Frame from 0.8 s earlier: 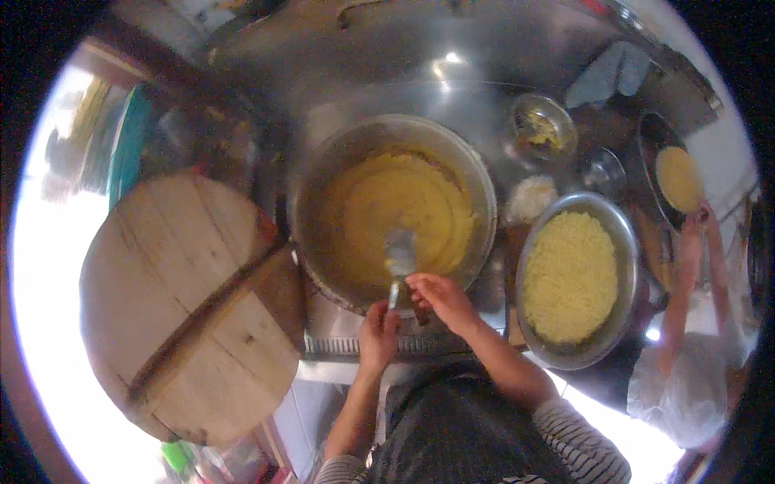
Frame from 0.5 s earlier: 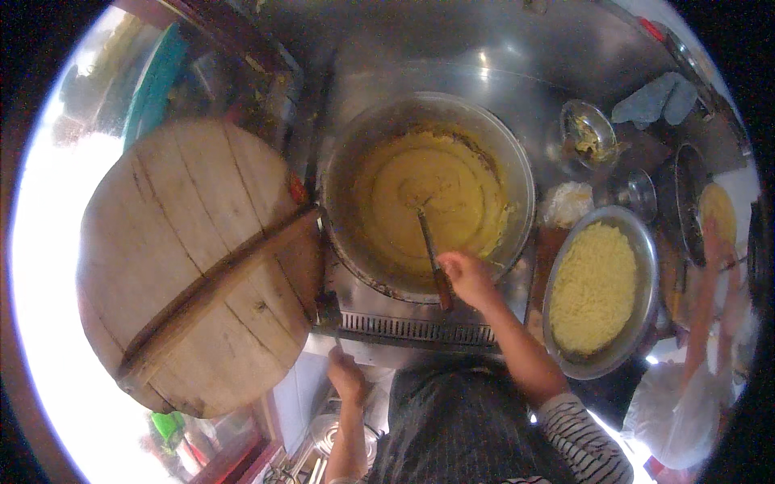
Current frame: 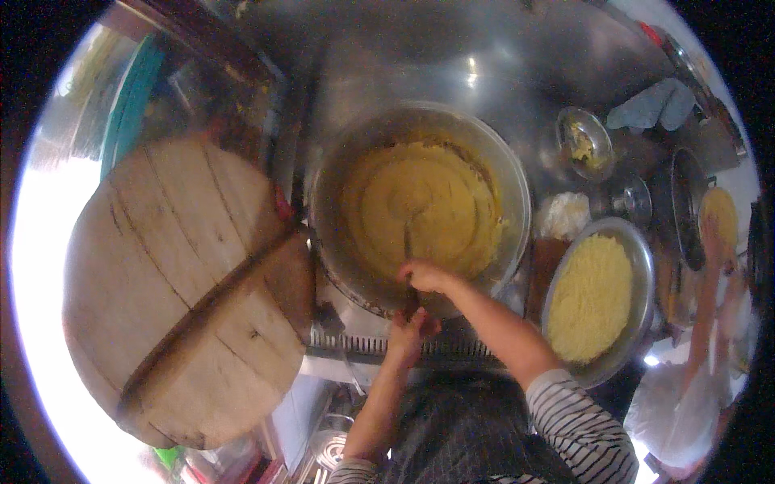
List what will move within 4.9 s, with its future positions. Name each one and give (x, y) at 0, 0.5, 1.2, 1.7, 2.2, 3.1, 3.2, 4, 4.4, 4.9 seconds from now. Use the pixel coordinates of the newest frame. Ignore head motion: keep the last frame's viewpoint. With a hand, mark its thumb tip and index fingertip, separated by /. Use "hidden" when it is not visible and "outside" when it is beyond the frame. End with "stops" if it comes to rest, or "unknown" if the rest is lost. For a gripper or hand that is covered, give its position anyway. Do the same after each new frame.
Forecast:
ladle with wooden handle: (409, 257) (402, 253) (374, 272) (413, 247) (368, 278) (343, 281) (320, 265) (387, 305) stops
metal strainer pan with yellow batter: (718, 223) (718, 223) (718, 223) (718, 223) (718, 223) (718, 223) (718, 223) (718, 223) (444, 188) (434, 182)
left hand: (417, 310)/(420, 311) (415, 298)/(414, 306) (389, 308)/(395, 299) (411, 290)/(416, 290) (382, 306)/(386, 301) (386, 305)/(389, 300) (331, 331)/(330, 327) (369, 278)/(361, 260) (364, 183)/(371, 195) (382, 206)/(390, 215)
right hand: (413, 280)/(400, 278) (393, 280)/(390, 276) (377, 293)/(381, 296) (392, 292)/(391, 295) (373, 295)/(374, 294) (347, 299)/(349, 296) (318, 302)/(320, 302) (448, 332)/(446, 317) (498, 200)/(499, 179) (494, 186)/(486, 170)

